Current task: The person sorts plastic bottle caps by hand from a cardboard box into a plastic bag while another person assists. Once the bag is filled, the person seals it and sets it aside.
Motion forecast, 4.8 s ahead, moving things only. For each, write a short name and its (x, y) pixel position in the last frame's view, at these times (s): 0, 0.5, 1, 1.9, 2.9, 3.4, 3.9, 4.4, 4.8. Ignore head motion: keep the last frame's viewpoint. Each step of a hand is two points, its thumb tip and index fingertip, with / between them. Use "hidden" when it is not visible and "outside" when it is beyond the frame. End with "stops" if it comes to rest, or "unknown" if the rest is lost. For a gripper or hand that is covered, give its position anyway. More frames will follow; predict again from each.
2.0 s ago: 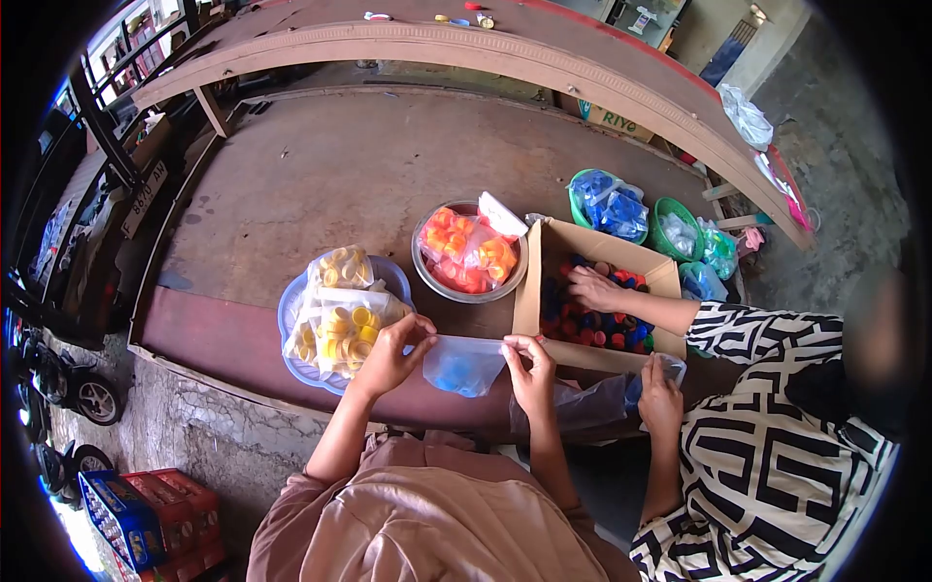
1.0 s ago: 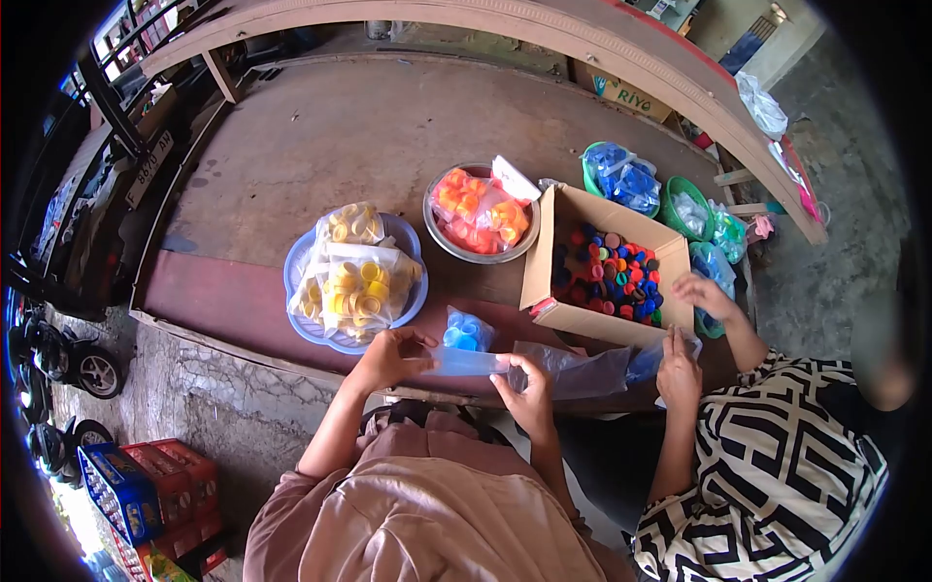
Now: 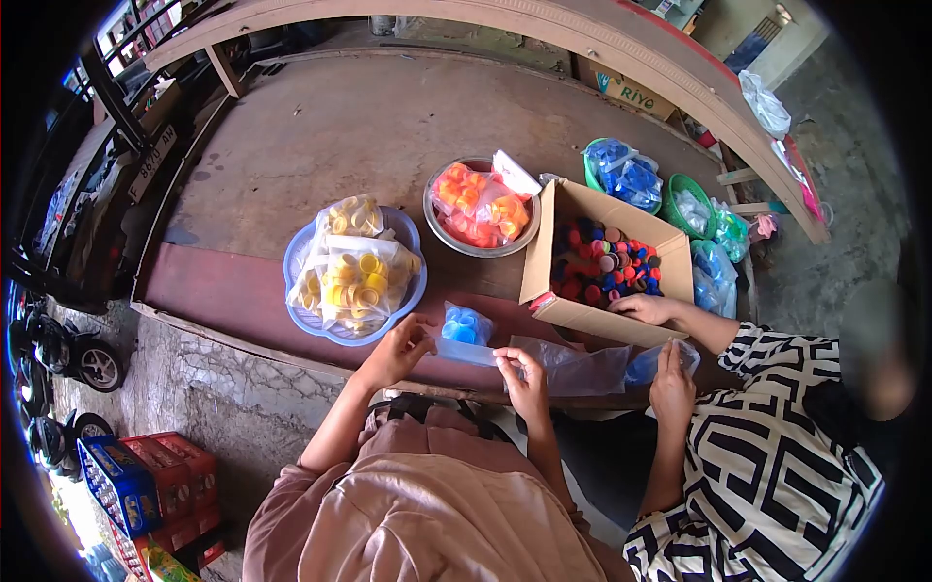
small clear bag of light blue caps: (466, 333) (465, 337) (464, 334) (469, 333) (470, 324) (477, 276) (478, 284) (468, 323) (467, 333)
left hand: (432, 343)/(433, 327) (433, 365)/(439, 350) (430, 342)/(432, 336) (437, 348)/(439, 338) (447, 304)/(448, 300) (457, 270)/(456, 255) (457, 278)/(458, 271) (457, 301)/(455, 296) (462, 317)/(456, 315)
right hand: (497, 360)/(497, 351) (493, 369)/(494, 359) (497, 355)/(503, 346) (499, 356)/(499, 350) (508, 314)/(510, 300) (512, 283)/(512, 267) (506, 285)/(504, 281) (503, 303)/(498, 302) (500, 316)/(500, 312)

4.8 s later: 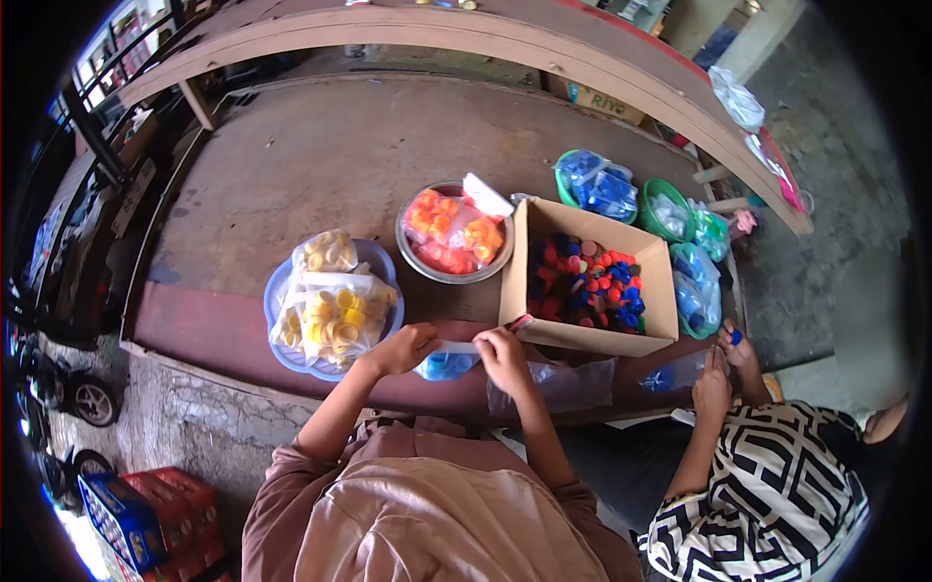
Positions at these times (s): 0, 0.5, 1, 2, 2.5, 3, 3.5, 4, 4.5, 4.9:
small clear bag of light blue caps: (447, 361) (434, 413) (506, 376) (708, 240) (686, 267) (696, 267) stops
clear plastic bag: (561, 386) (561, 386) (561, 386) (561, 386) (561, 386) (561, 386) (514, 377) (489, 383) (403, 325) (447, 365)
left hand: (440, 346)/(435, 344) (438, 389)/(441, 397) (470, 358)/(472, 357) (422, 350)/(427, 345) (432, 344)/(436, 340) (432, 363)/(437, 356) (453, 401)/(455, 388) (434, 374)/(449, 368) (355, 343)/(340, 334) (471, 416)/(463, 394)
right hand: (478, 342)/(478, 338) (440, 436)/(446, 385) (519, 402)/(523, 356) (719, 221)/(704, 229) (703, 280)/(707, 303) (622, 353)/(647, 346) (578, 384)/(584, 371) (562, 404)/(565, 397) (538, 369)/(550, 357) (468, 392)/(475, 375)

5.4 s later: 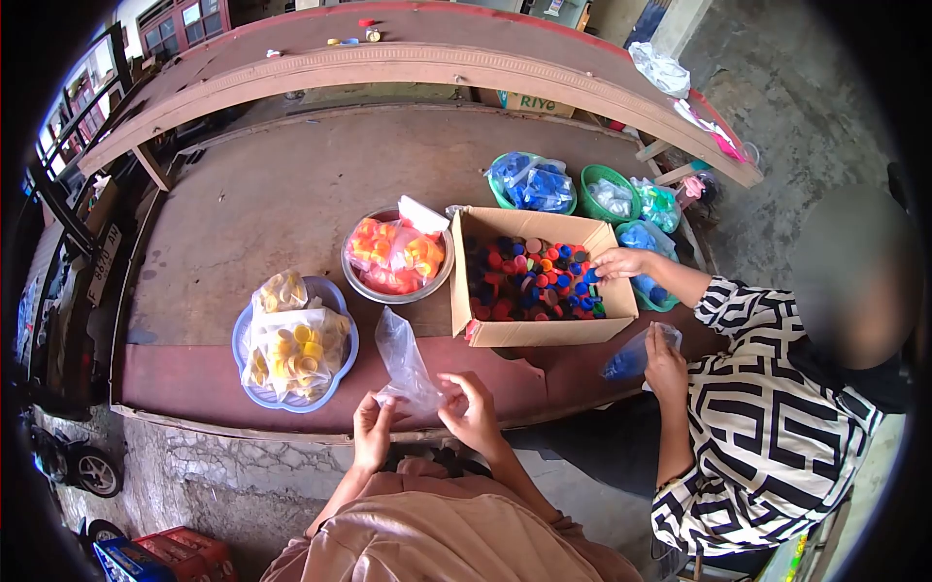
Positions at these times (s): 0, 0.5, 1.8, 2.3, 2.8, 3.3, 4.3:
clear plastic bag: (406, 370) (418, 384) (442, 384) (452, 380) (419, 368) (413, 367) (426, 386)
left hand: (394, 402)/(396, 400) (430, 436)/(414, 425) (425, 402)/(432, 383) (416, 388)/(415, 372) (393, 389)/(394, 372) (420, 412)/(422, 388) (421, 402)/(415, 347)
right hand: (438, 406)/(440, 377) (458, 387)/(455, 380) (474, 374)/(458, 366) (481, 379)/(465, 359) (448, 411)/(447, 404) (435, 408)/(447, 401) (438, 390)/(439, 357)

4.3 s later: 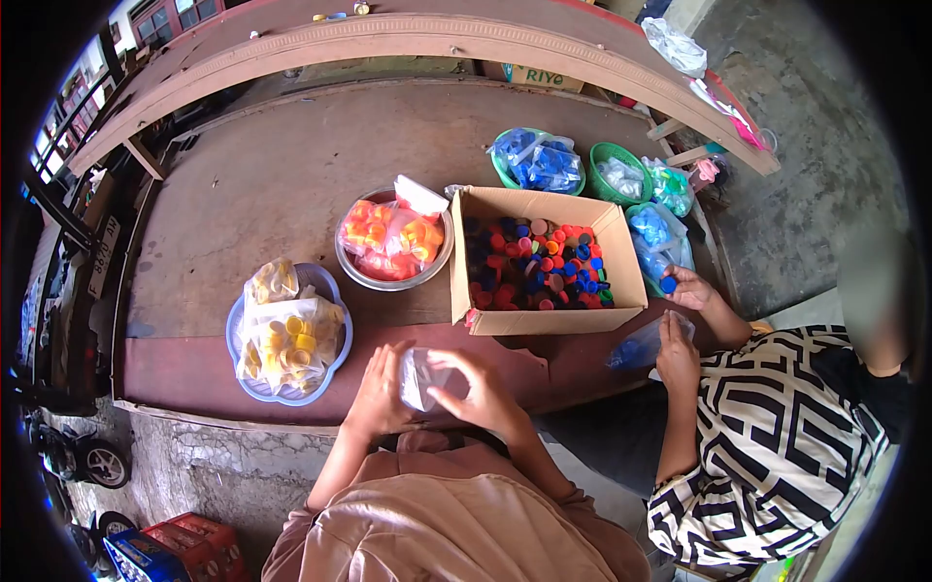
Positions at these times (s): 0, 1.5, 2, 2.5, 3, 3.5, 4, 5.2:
clear plastic bag: (422, 380) (460, 367) (439, 353) (420, 353) (406, 353) (405, 349) (424, 350) (441, 356)
red bottle cap: hidden hidden hidden hidden hidden hidden (513, 278) (431, 352)
left hand: (417, 398)/(409, 342) (453, 387)/(450, 335) (436, 374)/(427, 322) (422, 370)/(403, 318) (407, 373)/(387, 318) (408, 370)/(386, 316) (422, 372)/(405, 315) (441, 382)/(423, 325)
right hand: (433, 389)/(433, 354) (468, 383)/(468, 357) (487, 339)/(488, 326) (482, 352)/(485, 340) (471, 338)/(469, 327) (526, 275)/(523, 263) (510, 285)/(510, 276) (516, 274)/(515, 270)

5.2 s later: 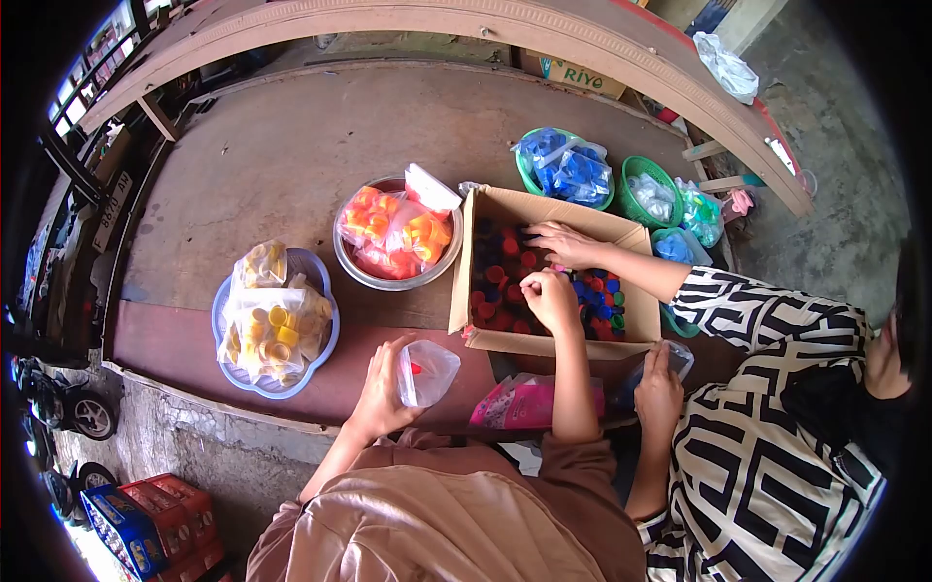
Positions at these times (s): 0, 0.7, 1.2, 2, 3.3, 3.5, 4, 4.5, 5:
left hand: (424, 400)/(411, 338) (421, 404)/(402, 341) (428, 386)/(394, 330) (421, 396)/(396, 325) (422, 401)/(408, 337) (425, 400)/(409, 337) (419, 399)/(405, 335) stops
right hand: (524, 290)/(523, 286) (522, 285)/(526, 280) (512, 288)/(509, 280) (481, 338)/(484, 303) (482, 306)/(487, 293) (484, 286)/(484, 279) (501, 259)/(503, 254) (494, 279)/(490, 270) (511, 299)/(507, 289)

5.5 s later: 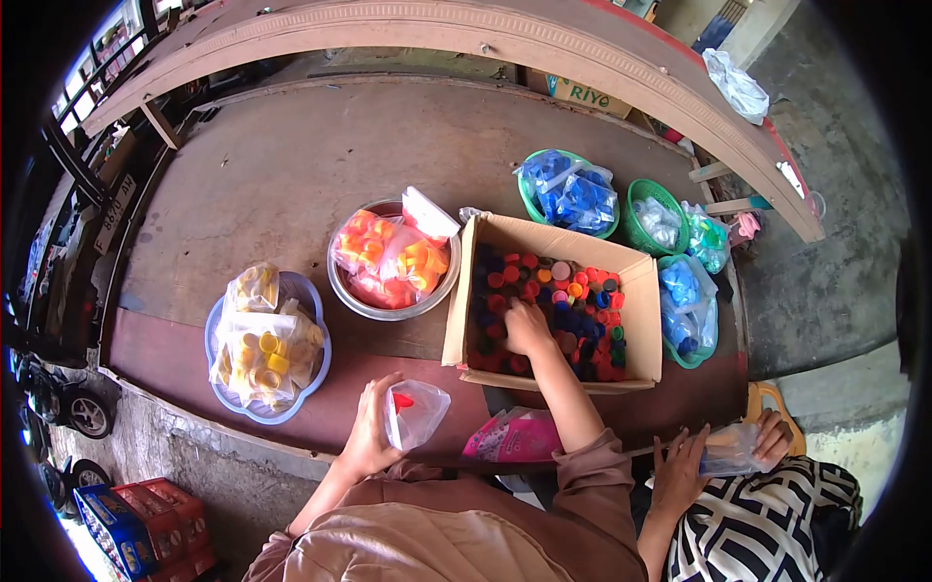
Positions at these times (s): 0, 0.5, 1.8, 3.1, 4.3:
red bottle cap: (403, 402) (399, 403) (407, 395) (408, 391) (414, 385)
left hand: (412, 439)/(394, 379) (407, 442)/(389, 380) (412, 436)/(398, 374) (424, 430)/(402, 371) (423, 424)/(408, 363)
right hand: (507, 338)/(506, 319) (495, 331)/(495, 310) (515, 335)/(512, 331) (513, 338)/(521, 343) (434, 388)/(434, 370)

